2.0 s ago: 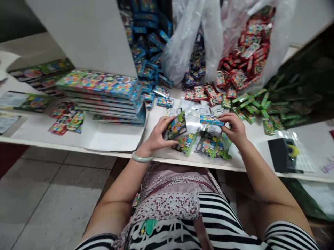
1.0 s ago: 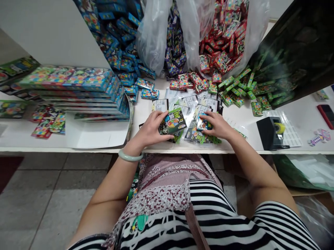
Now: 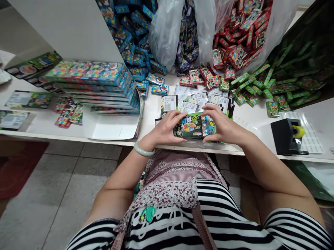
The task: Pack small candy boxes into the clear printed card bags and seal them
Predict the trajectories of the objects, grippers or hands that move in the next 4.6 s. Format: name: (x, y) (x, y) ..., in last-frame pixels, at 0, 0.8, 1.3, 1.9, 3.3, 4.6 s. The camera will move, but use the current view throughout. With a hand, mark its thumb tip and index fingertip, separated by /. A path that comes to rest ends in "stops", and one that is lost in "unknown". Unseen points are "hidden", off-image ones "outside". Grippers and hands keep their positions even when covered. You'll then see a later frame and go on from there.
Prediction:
green and black printed card bag: (189, 126) (195, 140) (191, 149) (189, 148) (191, 149) (195, 147)
left hand: (186, 141)/(189, 114) (190, 132)/(185, 115) (187, 129)/(187, 128) (188, 124)/(185, 125) (188, 133)/(189, 125) (192, 129)/(189, 126)
right hand: (202, 142)/(200, 116) (207, 129)/(215, 115) (204, 130)/(205, 130) (193, 126)/(198, 126) (202, 132)/(201, 130) (249, 121)/(250, 123)

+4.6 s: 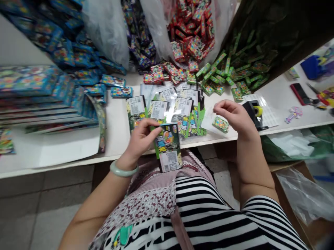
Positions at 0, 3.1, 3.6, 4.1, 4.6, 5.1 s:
stack of filled candy card bags: (23, 87) (94, 124) (92, 135) (83, 133) (87, 133) (106, 134)
stack of filled candy card bags: (50, 118) (50, 118) (50, 118) (50, 118) (50, 118) (51, 111)
left hand: (161, 129)/(158, 127) outside outside outside (4, 157)/outside (47, 132)/(48, 129)

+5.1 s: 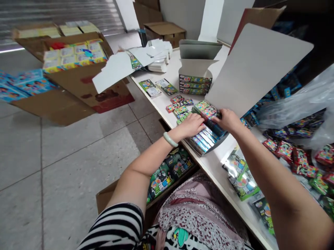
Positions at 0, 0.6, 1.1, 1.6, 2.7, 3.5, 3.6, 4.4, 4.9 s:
stack of filled candy card bags: (201, 138) (198, 135) (198, 136) (197, 137) (198, 138) (195, 134) (195, 134) (197, 132) (197, 132)
left hand: (205, 127)/(204, 123) (202, 124)/(199, 124) (200, 124)/(198, 125) (200, 124)/(198, 126) (199, 124)/(198, 127) (193, 114)/(194, 112) (193, 114)/(193, 115) (235, 157)/(237, 153) (230, 174)/(234, 161)
right hand: (211, 117)/(217, 112) (204, 124)/(212, 116) (201, 124)/(209, 117) (201, 120)/(208, 121) (204, 118)/(203, 115) (209, 129)/(207, 121) (209, 131)/(207, 123) (276, 162)/(274, 158) (236, 152)/(245, 144)

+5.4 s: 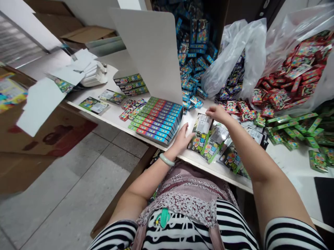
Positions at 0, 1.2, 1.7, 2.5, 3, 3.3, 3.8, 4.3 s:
green and black printed card bag: (200, 133) (211, 138) (219, 139) (230, 175) (227, 179) (224, 177) (219, 178) (227, 179)
left hand: (196, 135)/(191, 124) (202, 131)/(205, 126) (208, 151)/(208, 147) (217, 149)/(216, 145) (221, 152)/(220, 147) (222, 150)/(217, 148) (214, 156)/(216, 155) (222, 159)/(219, 155)
right hand: (205, 113)/(206, 115) (224, 135)/(229, 120) (221, 147)/(225, 145) (234, 161)/(233, 152) (235, 157)/(236, 153) (230, 154)/(232, 154) (227, 163)/(227, 163) (234, 164)/(233, 161)

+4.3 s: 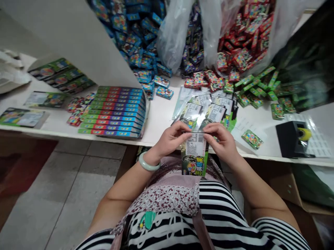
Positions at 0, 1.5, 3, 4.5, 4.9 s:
green and black printed card bag: (195, 153) (198, 149) (185, 124) (187, 126) (188, 126)
small green candy box: (277, 111) (277, 111) hidden (203, 139) (228, 120)
left hand: (191, 135)/(189, 132) (196, 128)/(195, 129) (171, 125)/(166, 116) (202, 128)/(203, 119) (192, 139)/(199, 116)
right hand: (203, 136)/(201, 134) (195, 125)/(202, 125) unknown

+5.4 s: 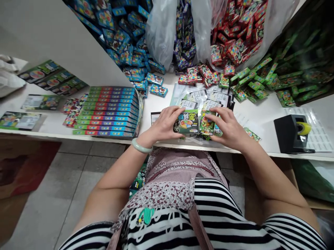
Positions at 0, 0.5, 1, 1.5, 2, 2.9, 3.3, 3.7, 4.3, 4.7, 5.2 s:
green and black printed card bag: (183, 122) (184, 126) (178, 121) (177, 123) (179, 125) (167, 115) (167, 118) (165, 115) (175, 124) (180, 127) (175, 119)
small red candy box: (211, 80) (211, 80) (211, 80) (211, 80) (211, 80) (222, 88) (200, 111) (196, 116) (198, 122) (200, 126) hidden
left hand: (185, 138)/(186, 109) (185, 140)/(186, 113) (180, 135)/(177, 110) (178, 135)/(176, 112) (179, 137)/(177, 113) (172, 128)/(162, 101) (173, 131)/(164, 104) (171, 130)/(161, 101) (177, 138)/(176, 110) (181, 141)/(181, 112) (179, 134)/(173, 106)
right hand: (210, 133)/(203, 114) (202, 136)/(194, 115) (192, 117)/(186, 109) (192, 115)/(190, 105) (190, 115)/(190, 104) (215, 84)/(218, 81) (209, 106)/(210, 96) (195, 124)/(188, 110) (199, 131)/(187, 118) (196, 136)/(189, 120) (191, 117)/(185, 108)

